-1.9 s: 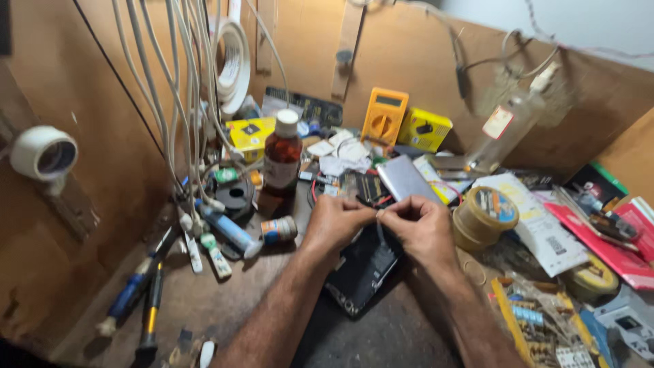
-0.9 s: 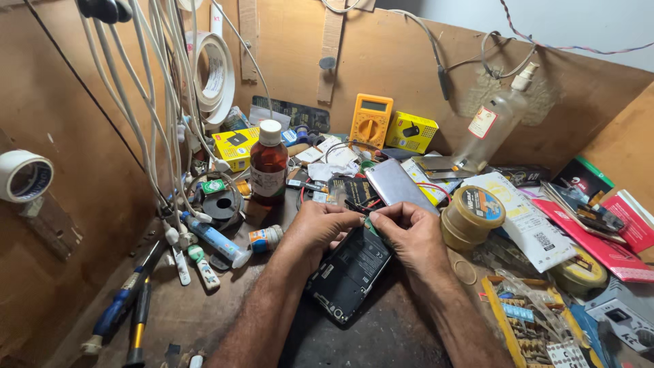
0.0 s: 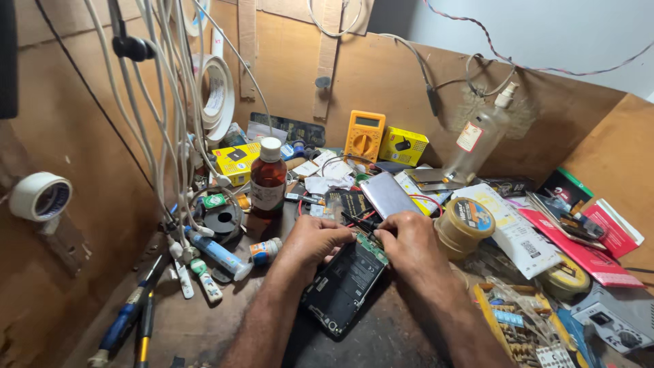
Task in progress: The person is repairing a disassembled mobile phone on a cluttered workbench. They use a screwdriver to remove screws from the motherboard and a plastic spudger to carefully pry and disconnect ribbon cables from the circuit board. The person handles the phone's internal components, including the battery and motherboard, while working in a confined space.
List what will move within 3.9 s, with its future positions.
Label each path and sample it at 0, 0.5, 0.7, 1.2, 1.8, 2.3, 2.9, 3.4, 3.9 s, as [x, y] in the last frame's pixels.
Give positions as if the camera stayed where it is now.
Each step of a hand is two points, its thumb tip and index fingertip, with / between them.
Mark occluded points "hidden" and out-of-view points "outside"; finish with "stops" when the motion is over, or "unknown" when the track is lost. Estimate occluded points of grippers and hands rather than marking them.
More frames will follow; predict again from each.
opened black smartphone: [345, 285] [342, 285] [343, 284] [346, 278] [370, 235] [355, 225] [356, 218] stops
black tweezers: hidden [376, 226] [403, 193] [416, 207] [427, 213] [386, 224] [382, 230] stops
left hand: [352, 236]/[350, 239] [349, 237]/[348, 238] [348, 232]/[349, 234] [352, 240]/[352, 231] [344, 216]/[338, 199] [343, 220]/[337, 198] stops
right hand: [379, 232]/[382, 226] [379, 219]/[385, 214] [403, 192]/[401, 191] [402, 209]/[404, 202] [398, 205]/[403, 196] [357, 218]/[358, 210] [353, 224]/[355, 215] stops

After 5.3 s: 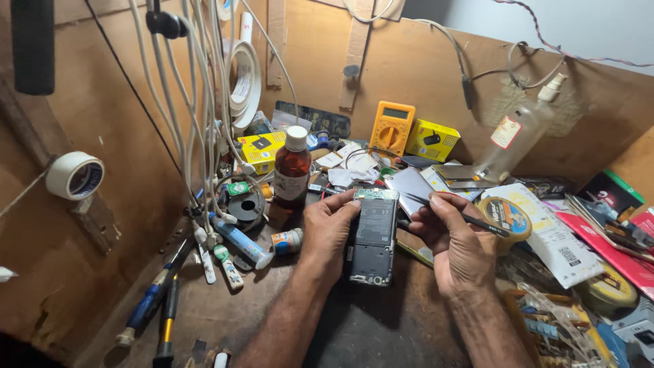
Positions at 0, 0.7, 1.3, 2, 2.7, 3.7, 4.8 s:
opened black smartphone: [373, 237] [354, 234] [364, 253] [366, 255] [365, 257] [365, 262] [364, 263]
black tweezers: [457, 215] [426, 228] [440, 214] [434, 222] [435, 221] [419, 222] [418, 224]
left hand: [358, 203]/[360, 191] [339, 199]/[336, 185] [358, 212]/[354, 201] [361, 205]/[366, 206] [363, 212]/[364, 204] stops
right hand: [440, 204]/[438, 198] [401, 220]/[391, 222] [426, 209]/[422, 209] [411, 212]/[410, 209] [409, 212]/[409, 207] [391, 216]/[391, 210] [390, 217]/[390, 212]

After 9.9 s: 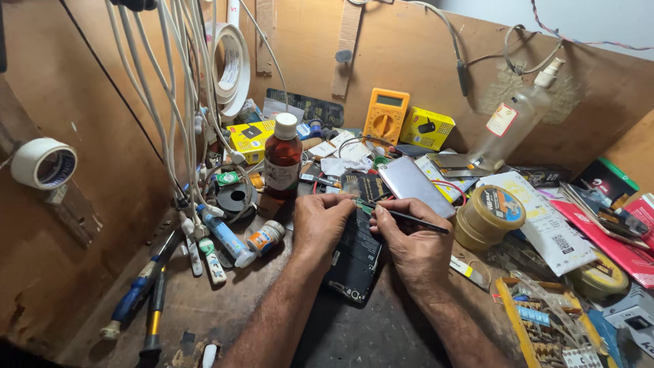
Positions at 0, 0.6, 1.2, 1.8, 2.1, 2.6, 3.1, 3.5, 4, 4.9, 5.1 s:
black tweezers: [404, 218] [460, 210] hidden hidden hidden hidden hidden [414, 253] stops
small black plastic phone cover piece: hidden [395, 251] [395, 251] [399, 247] [396, 260] [395, 257] [399, 238] [391, 208] [370, 209] stops
right hand: [379, 210]/[379, 205] [435, 227]/[442, 226] [396, 252]/[417, 254] [401, 265]/[410, 246] [400, 271]/[408, 265] [421, 261]/[419, 251] [413, 253]/[417, 248] [396, 210]/[393, 204] [387, 212]/[381, 208] stops

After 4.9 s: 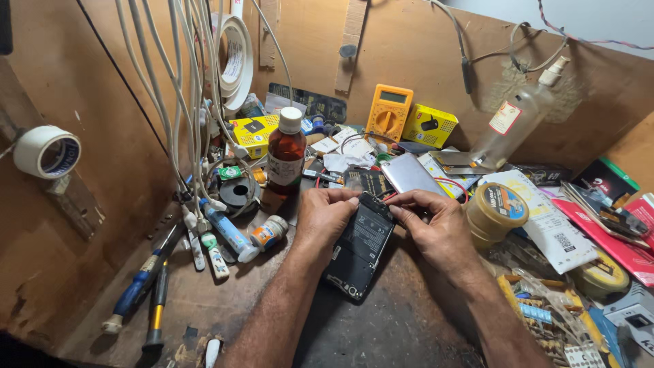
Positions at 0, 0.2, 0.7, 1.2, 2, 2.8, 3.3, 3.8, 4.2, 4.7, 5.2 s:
left hand: [358, 200]/[364, 197] [360, 192]/[364, 202] [360, 191]/[361, 202] [366, 188]/[364, 201] [364, 189]/[362, 199] [368, 193]/[369, 203] [371, 196]/[372, 207] [367, 198]/[365, 207] [369, 201]/[363, 208] stops
right hand: [391, 211]/[386, 202] [390, 211]/[385, 203] [390, 210]/[387, 201] [390, 209]/[388, 201] [398, 201]/[390, 207] [393, 203]/[383, 209] [391, 206]/[384, 213] [399, 207]/[402, 206] [385, 212]/[392, 208] [386, 209]/[395, 211] [430, 198]/[430, 202]

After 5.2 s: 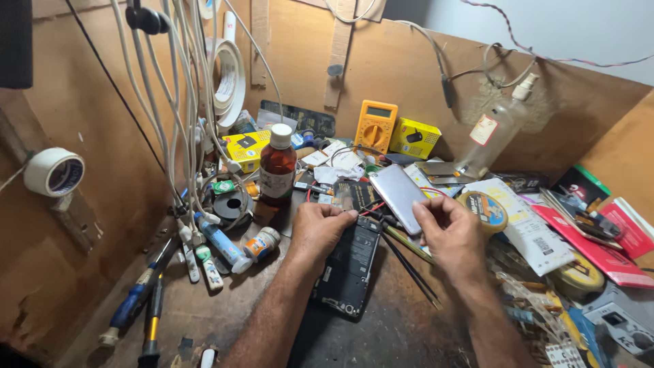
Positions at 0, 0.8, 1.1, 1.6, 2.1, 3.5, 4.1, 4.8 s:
black tweezers: [411, 269] [424, 206] [426, 218] [419, 222] [416, 223] [416, 223] [416, 227] [411, 229]
right hand: [416, 207]/[417, 211] [422, 211]/[420, 202] [418, 219]/[417, 211] [412, 224]/[410, 215] [409, 226]/[408, 216] [410, 225]/[409, 216] [409, 228]/[408, 219] [405, 229]/[403, 220]

